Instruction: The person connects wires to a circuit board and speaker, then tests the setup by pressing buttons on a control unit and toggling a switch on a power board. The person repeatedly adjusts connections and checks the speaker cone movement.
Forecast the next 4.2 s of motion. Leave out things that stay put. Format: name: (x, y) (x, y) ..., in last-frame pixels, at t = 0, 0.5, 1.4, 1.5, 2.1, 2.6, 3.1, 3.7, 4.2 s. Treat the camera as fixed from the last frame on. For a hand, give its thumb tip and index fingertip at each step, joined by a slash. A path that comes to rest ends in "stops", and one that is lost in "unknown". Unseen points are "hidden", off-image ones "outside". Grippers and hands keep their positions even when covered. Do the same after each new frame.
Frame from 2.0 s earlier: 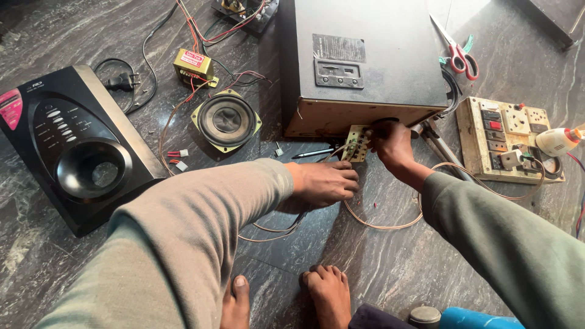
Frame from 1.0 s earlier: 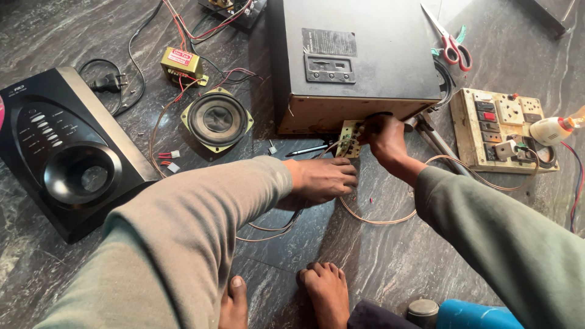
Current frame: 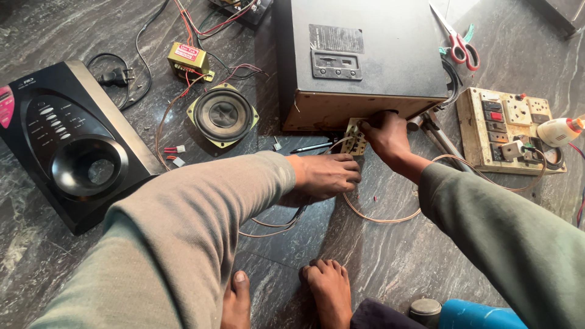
left hand: (334, 194)/(346, 189) (333, 193)/(341, 188) (333, 195)/(343, 190) (334, 195)/(343, 189) (334, 195)/(342, 191) (330, 195)/(340, 191) (327, 197)/(335, 191) (326, 198)/(335, 192) (320, 191)/(330, 184)
right hand: (362, 123)/(367, 126) (360, 123)/(367, 130) (360, 122)/(368, 128) (361, 121)/(368, 127) (362, 121)/(364, 124) (362, 125)/(368, 132) (359, 128)/(369, 126) (363, 178)/(345, 153) (359, 175)/(355, 145)

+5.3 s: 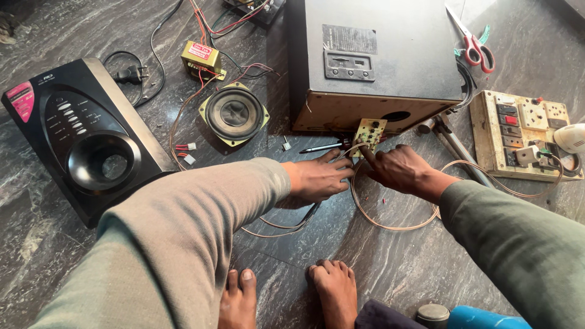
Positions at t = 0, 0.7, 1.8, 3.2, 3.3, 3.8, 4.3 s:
left hand: (324, 196)/(335, 188) (321, 194)/(326, 187) (321, 171)/(332, 148) (315, 150)/(315, 149) (314, 149)/(314, 146) (297, 148)/(295, 148) (294, 147)/(294, 146)
right hand: (365, 175)/(363, 142) (363, 179)/(359, 145) (345, 156)/(355, 154) (312, 136)/(320, 140) (310, 136)/(316, 140) (293, 129)/(295, 132) (291, 128)/(297, 136)

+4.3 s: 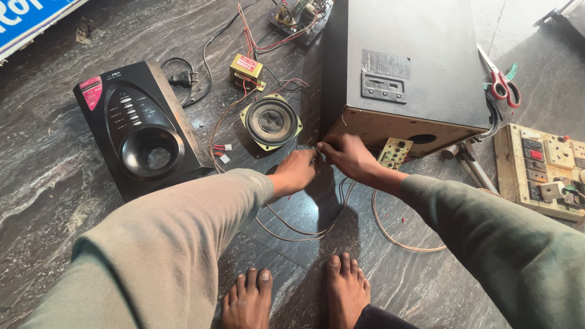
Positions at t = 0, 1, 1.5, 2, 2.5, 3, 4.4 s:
small white remote control: hidden hidden hidden hidden (211, 199) (228, 206) (235, 223)
thin copper speaker wire: (298, 239) (298, 239) (299, 238) (303, 238) (302, 243) (304, 241) (311, 231)
left hand: (318, 161)/(318, 160) (317, 161)/(315, 154) (312, 159)/(312, 155) (279, 159)/(277, 154) (204, 221)/(197, 212) (240, 212)/(220, 203) (241, 236)/(225, 237)
right hand: (319, 143)/(323, 151) (321, 144)/(319, 142) (326, 129)/(327, 145) (290, 168)/(297, 167) (267, 180)/(270, 176) (270, 193)/(273, 189) (263, 183)/(267, 192)

